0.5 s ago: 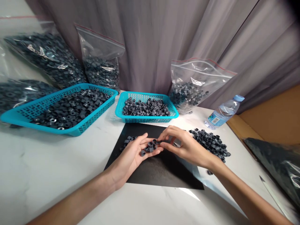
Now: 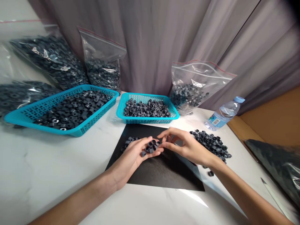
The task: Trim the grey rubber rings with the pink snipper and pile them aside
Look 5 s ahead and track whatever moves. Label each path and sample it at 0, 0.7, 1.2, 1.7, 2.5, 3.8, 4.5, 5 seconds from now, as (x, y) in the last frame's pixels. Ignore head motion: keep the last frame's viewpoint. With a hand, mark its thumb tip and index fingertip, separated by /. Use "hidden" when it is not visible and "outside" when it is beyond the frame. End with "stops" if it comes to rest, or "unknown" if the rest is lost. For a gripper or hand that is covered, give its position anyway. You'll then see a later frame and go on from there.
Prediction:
handful of grey rubber rings: (150, 148) (142, 137) (144, 140) (146, 142) (157, 152) (155, 153) (152, 151) (151, 153)
left hand: (153, 138)/(158, 141) (148, 130)/(150, 131) (149, 132)/(152, 131) (149, 131)/(156, 135) (161, 144)/(165, 145) (158, 141)/(164, 148) (153, 138)/(160, 144) (154, 141)/(160, 148)
right hand: (164, 143)/(158, 137) (145, 165)/(142, 159) (151, 157)/(150, 157) (164, 141)/(167, 144) (165, 137)/(163, 137) (166, 140)/(165, 141) (164, 145)/(163, 141) (165, 144)/(163, 144)

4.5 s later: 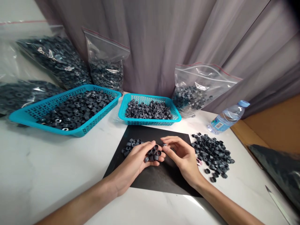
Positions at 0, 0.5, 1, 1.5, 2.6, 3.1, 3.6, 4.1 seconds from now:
handful of grey rubber rings: (153, 154) (153, 156) (152, 155) (154, 154) (155, 156) (141, 139) (142, 142) (145, 147)
left hand: (156, 141)/(161, 147) (156, 144)/(162, 151) (154, 143)/(159, 147) (156, 143)/(161, 148) (158, 144)/(164, 150) (143, 129)/(148, 132) (145, 133)/(146, 136) (150, 140)/(156, 139)
right hand: (166, 148)/(165, 144) (168, 148)/(165, 147) (164, 150)/(162, 148) (163, 150)/(160, 149) (165, 145)/(161, 143) (152, 171)/(141, 160) (152, 169)/(142, 160) (161, 156)/(160, 157)

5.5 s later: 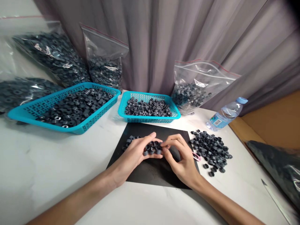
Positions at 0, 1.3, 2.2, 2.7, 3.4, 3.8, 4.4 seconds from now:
handful of grey rubber rings: (153, 149) (155, 149) (157, 150) (156, 151) (156, 156) (153, 155) (153, 156)
left hand: (155, 132)/(163, 140) (166, 152)/(170, 143) (157, 140)/(169, 141) (154, 140)/(169, 142) (161, 137)/(167, 154) (163, 141)/(163, 152) (162, 141)/(160, 152)
right hand: (166, 148)/(162, 148) (169, 149)/(165, 145) (173, 145)/(166, 141) (175, 144)/(169, 140) (164, 146)/(162, 151) (169, 144)/(170, 147) (164, 154)/(157, 146)

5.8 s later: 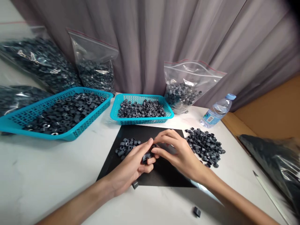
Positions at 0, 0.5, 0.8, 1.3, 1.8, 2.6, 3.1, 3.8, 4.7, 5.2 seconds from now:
handful of grey rubber rings: (147, 157) (146, 156) (140, 154) (140, 155) (146, 163) (149, 165) (150, 166) (150, 162) stops
grey rubber ring: (197, 212) (163, 210) (145, 210) hidden hidden hidden hidden hidden hidden hidden
grey rubber ring: (135, 184) (123, 210) (123, 210) (142, 179) (156, 155) (166, 151) hidden hidden hidden hidden
left hand: (154, 140)/(158, 151) (156, 147)/(153, 156) (150, 145)/(145, 154) (150, 145)/(149, 154) (154, 149)/(154, 157) (158, 155)/(161, 161) (158, 152)/(161, 159) (155, 151)/(159, 160) (156, 151)/(157, 157) (157, 151)/(159, 162)

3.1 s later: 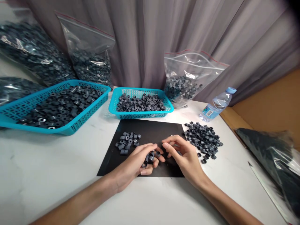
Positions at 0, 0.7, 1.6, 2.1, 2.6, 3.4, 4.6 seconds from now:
pink snipper: (182, 143) (182, 143) (182, 143) (182, 143) (182, 143) (181, 141) (161, 142)
handful of grey rubber rings: (150, 159) (149, 155) (150, 157) (150, 155) (150, 155) (149, 154) (147, 150)
left hand: (158, 145)/(160, 152) (155, 145)/(158, 153) (155, 144)/(157, 150) (156, 145)/(158, 155) (159, 145)/(159, 154) (159, 144)/(162, 150) (155, 141)/(155, 145)
right hand: (165, 146)/(163, 145) (162, 149)/(156, 146) (162, 149)/(158, 147) (163, 148)/(160, 148) (164, 147)/(160, 146) (177, 140)/(177, 134) (166, 148)/(161, 138)

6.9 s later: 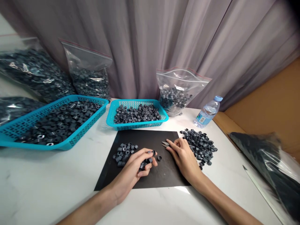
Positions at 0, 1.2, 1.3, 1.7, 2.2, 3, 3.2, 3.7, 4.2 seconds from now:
left hand: (154, 153)/(156, 155) (149, 151)/(154, 154) (149, 150)/(155, 155) (148, 149)/(157, 154) (150, 151)/(158, 155) (148, 150)/(153, 152) (148, 150)/(152, 151) (151, 151)/(157, 155) (151, 153)/(156, 155)
right hand: (169, 148)/(166, 140) (171, 149)/(166, 137) (171, 149)/(166, 136) (171, 149)/(165, 137) (171, 148)/(166, 137) (161, 161)/(159, 151) (161, 162)/(161, 161) (163, 156)/(159, 152) (161, 157)/(161, 156)

